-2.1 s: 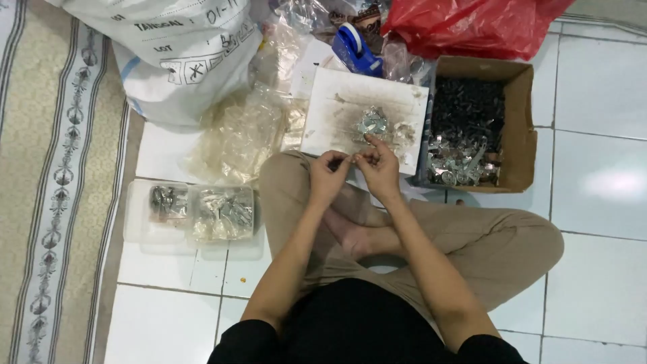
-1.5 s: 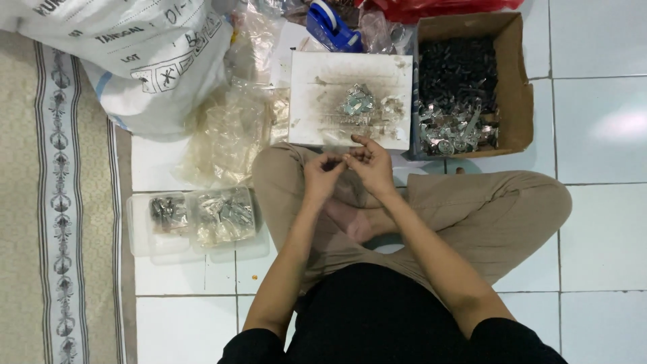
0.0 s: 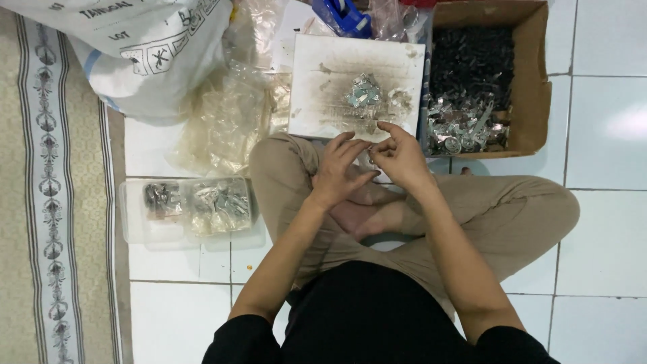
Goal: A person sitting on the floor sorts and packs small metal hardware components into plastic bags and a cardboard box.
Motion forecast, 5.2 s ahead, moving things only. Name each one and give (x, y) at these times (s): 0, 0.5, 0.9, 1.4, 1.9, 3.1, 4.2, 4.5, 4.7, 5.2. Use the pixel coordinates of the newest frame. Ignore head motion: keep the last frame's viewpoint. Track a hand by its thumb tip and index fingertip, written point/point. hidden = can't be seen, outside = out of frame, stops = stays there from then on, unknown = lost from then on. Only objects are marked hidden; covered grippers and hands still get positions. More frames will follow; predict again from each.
small clear plastic bag: (368, 156) (362, 151) (361, 153) (335, 121) (335, 122) (338, 123) (336, 121) (344, 119) stops
bunch of small silver metal pieces: (364, 92) (364, 92) (364, 92) (360, 102) (354, 108) (349, 109) (363, 111) (361, 107) (362, 110) (357, 114)
left hand: (376, 172)/(372, 143) (372, 167)/(364, 139) (373, 170)/(366, 142) (348, 122)/(330, 99) (352, 125)/(335, 100) (351, 126)/(339, 102) (350, 120)/(332, 98) (354, 124)/(346, 101) stops
right hand: (377, 156)/(380, 126) (372, 151)/(380, 121) (367, 153)/(375, 124) (350, 118)/(372, 79) (364, 113)/(362, 98) (355, 117)/(358, 109) (361, 138)/(386, 91) (359, 123)/(365, 95) (365, 120)/(366, 102) (368, 107)/(373, 101)

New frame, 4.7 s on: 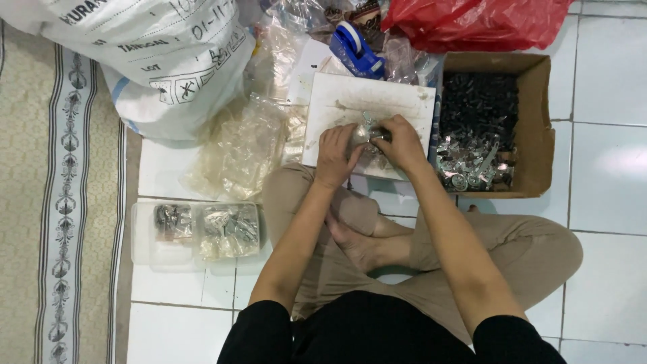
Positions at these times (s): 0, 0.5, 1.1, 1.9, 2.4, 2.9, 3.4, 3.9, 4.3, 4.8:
bunch of small silver metal pieces: (373, 134) (369, 138) (366, 133) (356, 137) (374, 135) (368, 138) (367, 139) (368, 137) (358, 139) (361, 138)
left hand: (366, 144)/(357, 122) (366, 147)/(356, 125) (364, 148)/(357, 125) (357, 139)/(343, 123) (360, 146)/(349, 126) stops
right hand: (374, 145)/(375, 128) (377, 133)/(381, 127) (362, 143)/(365, 131) (357, 153)/(356, 142) (366, 151)/(383, 121) (373, 141)/(375, 131) (378, 129)/(378, 123) (381, 123)/(377, 119) (363, 137)/(362, 132) (363, 133)/(364, 122)

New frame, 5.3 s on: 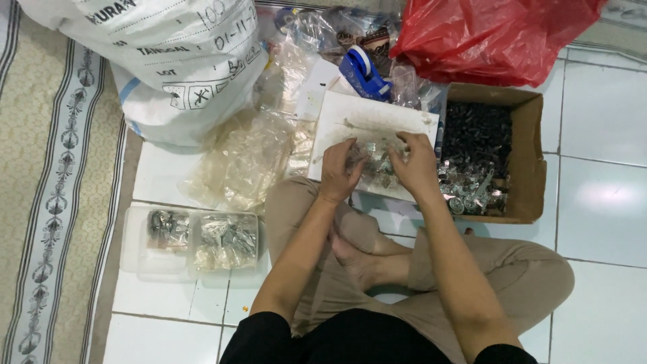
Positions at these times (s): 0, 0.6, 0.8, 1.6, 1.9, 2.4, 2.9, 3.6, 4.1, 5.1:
right hand: (394, 150)/(398, 135) (379, 166)/(384, 151) (384, 165)/(388, 151) (378, 152)/(376, 131) (393, 165)/(403, 144) (387, 167)/(391, 158) (388, 166)/(384, 159) (383, 165)/(387, 154) (389, 152)/(383, 147) (372, 159)/(389, 134)

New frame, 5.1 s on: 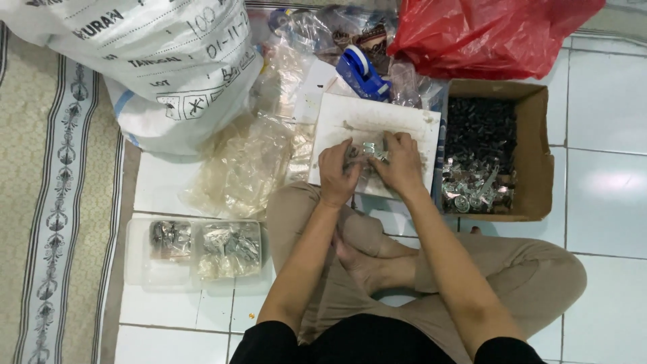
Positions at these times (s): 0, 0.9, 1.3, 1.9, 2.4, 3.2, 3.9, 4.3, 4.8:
bunch of small silver metal pieces: (372, 149) (366, 156) (362, 153) (372, 159) (370, 156) (359, 158) stops
right hand: (370, 161)/(386, 135) (371, 148)/(372, 140) (367, 147)/(362, 140) (371, 166)/(384, 155) (376, 164)/(380, 150) (385, 180)/(378, 163) (382, 163)/(381, 156) (386, 175)/(381, 160) (384, 171)/(383, 168)

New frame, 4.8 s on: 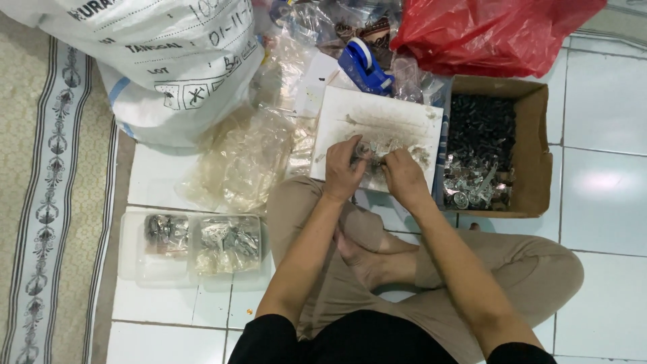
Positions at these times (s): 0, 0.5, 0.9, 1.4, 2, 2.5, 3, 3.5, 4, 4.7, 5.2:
small clear plastic bag: (361, 154) (362, 156) (359, 153) (360, 152) (361, 151) (357, 155) (359, 164) (385, 184) (385, 184) (374, 180) (377, 183)
bunch of small silver metal pieces: (362, 155) (362, 156) (358, 154) (360, 152) (361, 151) (356, 155) (357, 164) (384, 186) (385, 186) (374, 182) (376, 184)
left hand: (366, 155)/(360, 135) (366, 159)/(363, 137) (368, 153)/(359, 134) (367, 152)/(359, 134) (363, 157)/(358, 134) (363, 155)/(358, 135) (359, 160)/(353, 142) (366, 180)/(375, 159) (372, 182)/(375, 180) (359, 168)/(360, 167) (356, 170)/(359, 169)
right hand: (385, 166)/(384, 163) (375, 159)/(379, 136) (382, 149)/(385, 136) (373, 153)/(373, 147) (365, 152)/(363, 137) (374, 202)/(383, 173) (373, 192)/(367, 186) (378, 187)/(386, 149) (383, 180)/(394, 155) (374, 183)/(381, 169) (381, 172)/(388, 160)

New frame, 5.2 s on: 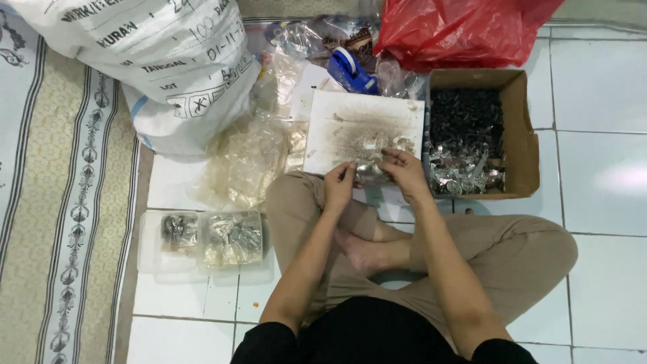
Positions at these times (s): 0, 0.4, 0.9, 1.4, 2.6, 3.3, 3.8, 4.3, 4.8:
small clear plastic bag: (369, 170) (362, 167) (170, 227) (141, 239) (280, 207) stops
bunch of small silver metal pieces: (369, 172) (362, 169) (173, 225) (140, 239) (273, 207) stops
left hand: (353, 164)/(357, 164) (347, 170)/(349, 169) (181, 233)/(182, 230) (169, 245)/(150, 249) (412, 186)/(411, 185) (426, 172)/(427, 174) (412, 172)/(412, 169) (420, 165)/(421, 163) (416, 164)/(415, 167)
right hand: (377, 163)/(383, 153) (381, 162)/(386, 151) (207, 200)/(196, 187) (181, 212)/(169, 195) (437, 176)/(439, 172) (443, 177)/(438, 178) (451, 173)/(445, 170) (428, 177)/(426, 179) (429, 178)/(425, 186)

